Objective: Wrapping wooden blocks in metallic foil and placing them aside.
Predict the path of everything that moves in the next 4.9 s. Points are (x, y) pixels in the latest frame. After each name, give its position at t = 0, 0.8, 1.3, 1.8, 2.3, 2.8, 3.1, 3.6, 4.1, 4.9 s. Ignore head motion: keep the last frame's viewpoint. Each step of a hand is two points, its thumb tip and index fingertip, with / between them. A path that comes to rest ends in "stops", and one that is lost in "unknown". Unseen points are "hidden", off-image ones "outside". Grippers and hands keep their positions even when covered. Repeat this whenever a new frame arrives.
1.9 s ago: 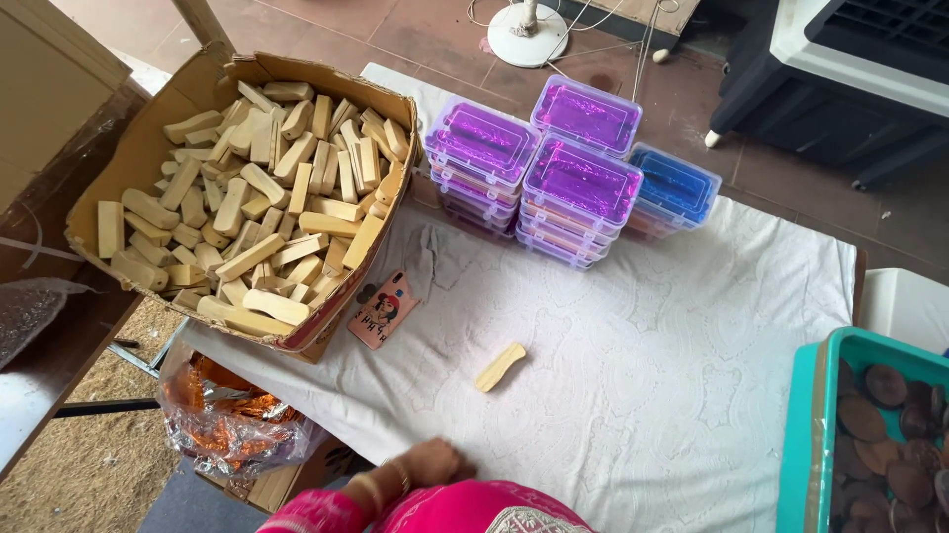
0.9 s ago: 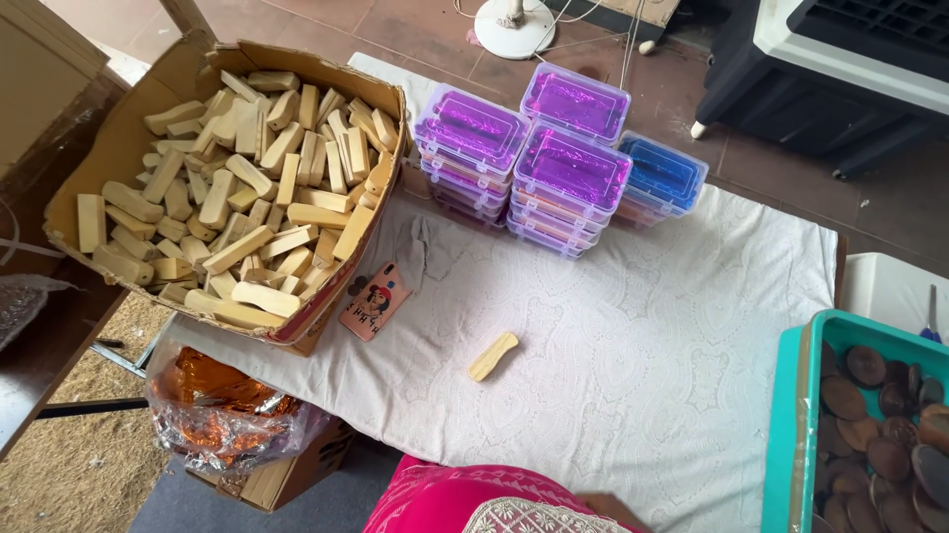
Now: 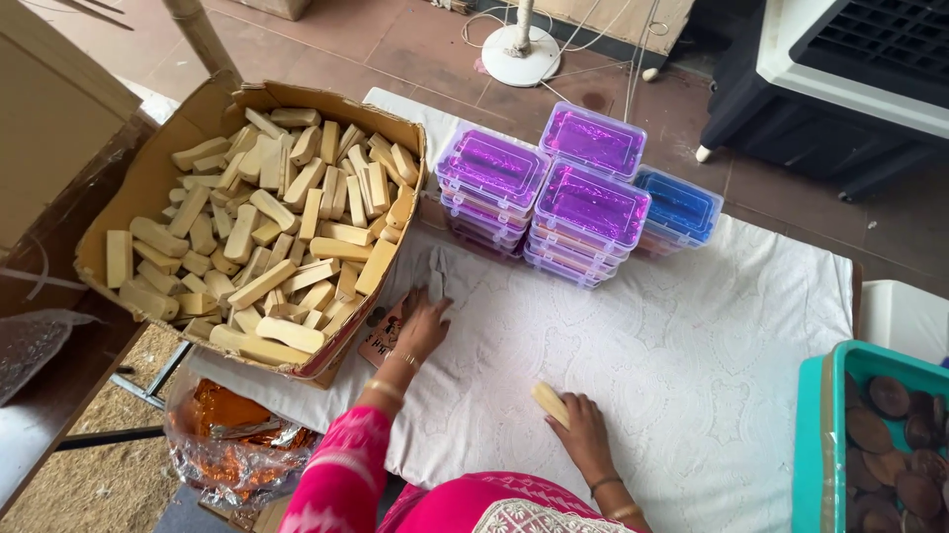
pale wooden block: (550, 403) (563, 408) (563, 408) (569, 410) (574, 411) (571, 398) (569, 405) (566, 417) (563, 414) (553, 349)
small white wiping cloth: (437, 278) (569, 428) (604, 460) (566, 393) (594, 418) (629, 433) (555, 381) (570, 411) (585, 430) (591, 456)
pink cartoon-case phone: (387, 333) (387, 333) (399, 310) (389, 316) stops
left hand: (450, 325)/(455, 301) (474, 370)/(484, 365) (403, 339)/(397, 310) (537, 412)/(560, 382) (545, 418)/(559, 391) (551, 397)/(552, 385) (556, 396)/(559, 382) (568, 410)/(570, 405) (552, 393)/(554, 391) (535, 341)/(535, 340)
right hand: (544, 421)/(558, 400) (580, 421)/(580, 407) (620, 453)/(620, 445) (563, 421)/(575, 391) (583, 441)/(593, 420) (634, 421)/(638, 421) (550, 416)/(573, 378) (544, 435)/(555, 414) (564, 433)/(561, 422) (603, 448)/(600, 453)

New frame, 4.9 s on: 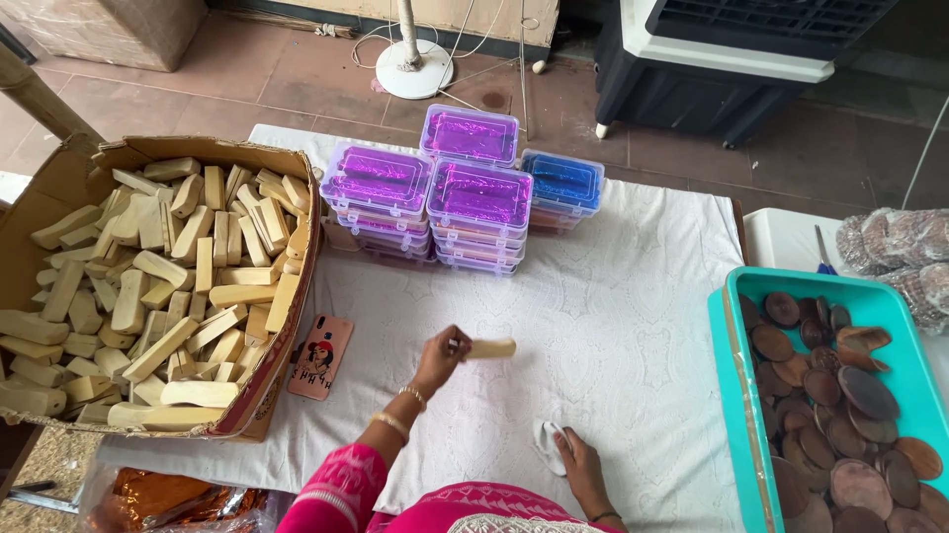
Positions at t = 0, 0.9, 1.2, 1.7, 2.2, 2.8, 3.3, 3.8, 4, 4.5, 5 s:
pale wooden block: (489, 349) (485, 330) stops
pale wooden block: (243, 295) (243, 295) (243, 295) (243, 295) (232, 299) (384, 391) (498, 437) (509, 416) (494, 416) (497, 392) (494, 341)
small white wiping cloth: (550, 443) (555, 442) (557, 445) (554, 442) (560, 449) (616, 474) (507, 431) (542, 407) (513, 414) (556, 437) (565, 437)
left hand: (470, 346)/(470, 346) (412, 381)/(411, 370) (308, 368)/(311, 357) (237, 298)/(226, 286) (232, 307)/(223, 295) (367, 397)/(371, 383) (502, 445)/(502, 427) (491, 410)/(488, 404) (491, 408)/(488, 407) (480, 397)/(476, 393) (476, 354)/(473, 338)
right hand: (557, 432)/(557, 438) (553, 444)/(560, 434) (557, 445)/(564, 437) (552, 445)/(562, 438) (558, 452)/(568, 444) (610, 477)/(621, 471) (488, 454)/(496, 424) (534, 408)/(530, 408) (517, 419)/(517, 399) (556, 441)/(558, 428) (559, 451)/(564, 437)

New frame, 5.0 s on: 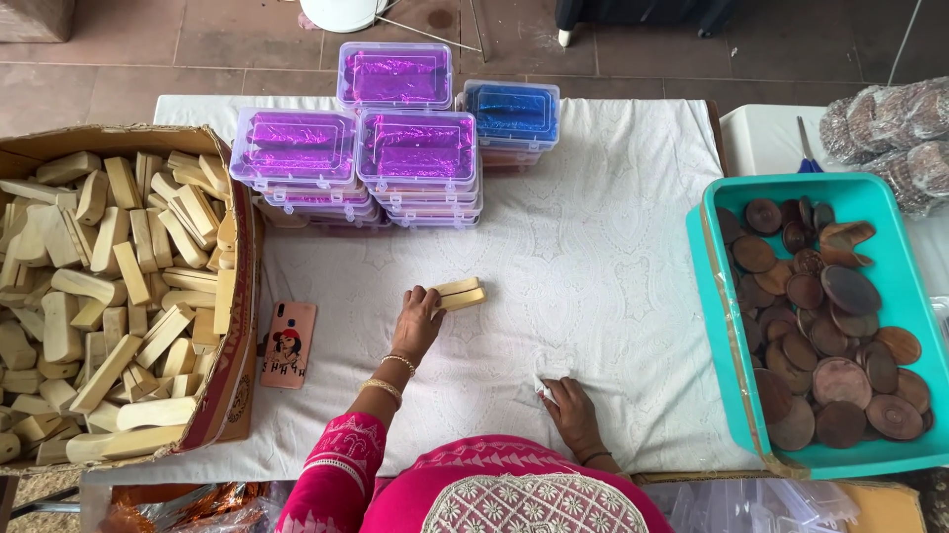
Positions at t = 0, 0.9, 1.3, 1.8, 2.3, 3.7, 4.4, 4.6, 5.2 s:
left hand: (445, 315)/(439, 299) (448, 324)/(429, 282) (429, 399)/(418, 366) (395, 483)/(389, 446) (272, 491)/(254, 482) (194, 487)/(195, 490) outside outside outside
right hand: (543, 396)/(546, 382) (538, 397)/(542, 382) (542, 399)/(545, 382) (542, 386)/(546, 372) (547, 376)/(553, 364) stops

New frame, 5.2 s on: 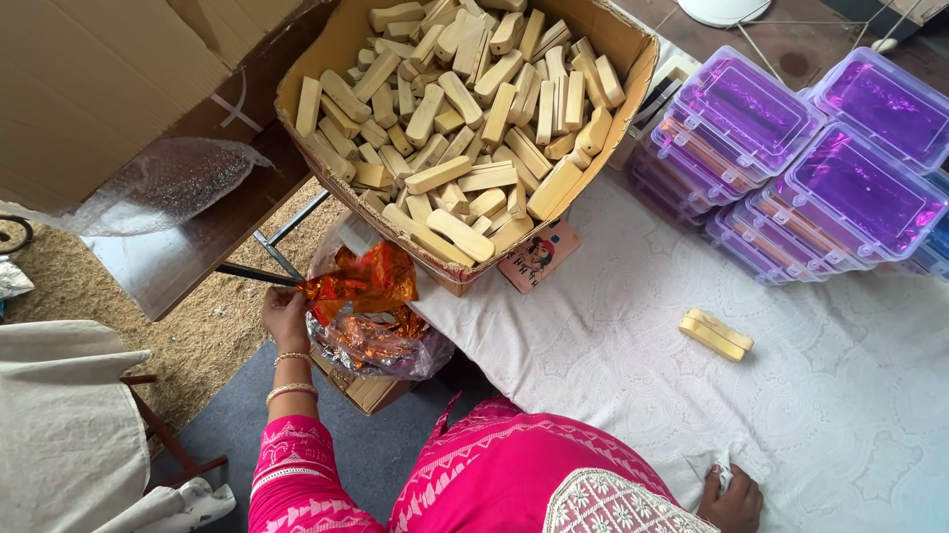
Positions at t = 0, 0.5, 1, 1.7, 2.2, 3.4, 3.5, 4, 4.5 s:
small white wiping cloth: (721, 466) (725, 468) (727, 468) (729, 462) (732, 461) (708, 471) (697, 469) (649, 430) (658, 419)
large orange and silver foil sheet: (363, 283) (367, 289) (371, 298) (376, 309) (377, 309) (394, 320) (430, 339) (639, 328) (634, 347)
left hand: (302, 290)/(297, 291) (344, 298)/(347, 291) (435, 314)/(429, 289) (372, 344)/(362, 356) (379, 355)/(372, 325) (370, 300)/(380, 296) (412, 309)/(419, 308) (622, 368)/(630, 364) (616, 388)/(627, 378)
right hand: (715, 467)/(729, 470) (719, 467)/(735, 471) (722, 468)/(738, 473) (726, 461)/(738, 471) (727, 461)/(740, 471) (719, 466)/(713, 476) (708, 461)/(699, 466) (690, 405)/(681, 381) (646, 420)/(675, 397)

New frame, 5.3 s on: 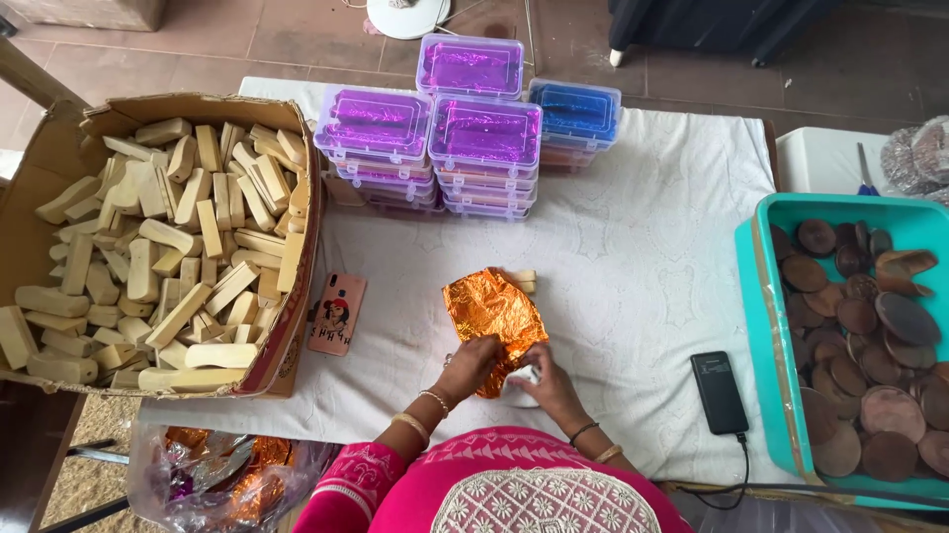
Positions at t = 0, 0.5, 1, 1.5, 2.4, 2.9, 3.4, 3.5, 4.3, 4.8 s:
small white wiping cloth: (522, 378) (551, 370) (571, 366) (573, 370) (573, 375) (572, 377) (574, 378) (574, 378) (569, 385) (568, 388)
large orange and silver foil sheet: (495, 321) (507, 335) (521, 332) (528, 329) stops
small orange and silver foil piece: hidden hidden (442, 361) (230, 433) (291, 416) (360, 308) (377, 333) (372, 333) stops
left hand: (495, 358)/(499, 349) (491, 409)/(505, 369) (411, 394)/(423, 378) (243, 453)/(231, 452) (301, 418)/(298, 409) (377, 329)/(367, 306) (367, 333)/(339, 305) (364, 332)/(337, 302) (352, 327)/(358, 300) (360, 310)/(362, 297)
right hand: (511, 379)/(528, 350) (548, 371)/(546, 353) (563, 371)/(571, 353) (567, 374)/(570, 357) stops

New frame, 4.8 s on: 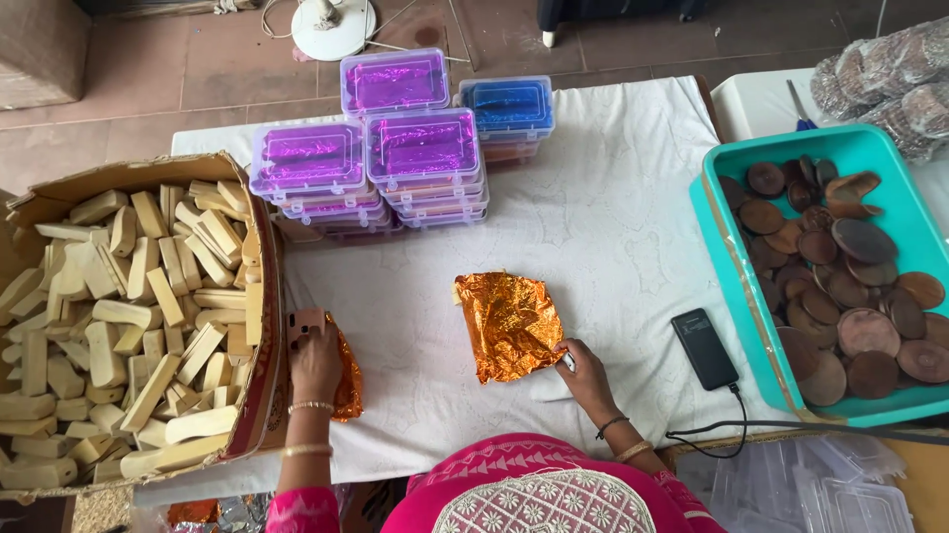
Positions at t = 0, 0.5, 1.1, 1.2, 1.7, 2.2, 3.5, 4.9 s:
pale wooden block: (479, 277) (479, 277) (479, 277) (479, 277) (479, 277) (479, 277) (492, 295) (506, 317)
pale wooden block: hidden hidden hidden hidden (485, 291) (485, 291) (495, 307) (507, 332)
small white wiping cloth: (555, 379) (546, 351) (549, 368) (551, 370) (564, 390) (545, 381) hidden (549, 359)
large orange and silver foil sheet: (510, 324) (498, 304) (495, 312) (496, 317) (497, 357) (497, 359) (504, 341) (504, 341)
left hand: (333, 345)/(334, 331) (471, 324)/(472, 321) (451, 324)/(439, 314) (442, 327)/(430, 319) (499, 397)/(508, 362) (490, 417)/(507, 371) (488, 323)/(481, 294) (492, 346)/(486, 313)
right hand: (557, 363)/(557, 348) (550, 328)/(552, 317) (547, 331)/(557, 322) (547, 333)/(561, 322) (554, 361)/(558, 354) (527, 382)/(529, 331) (522, 377)/(520, 324) (566, 350)/(556, 335)

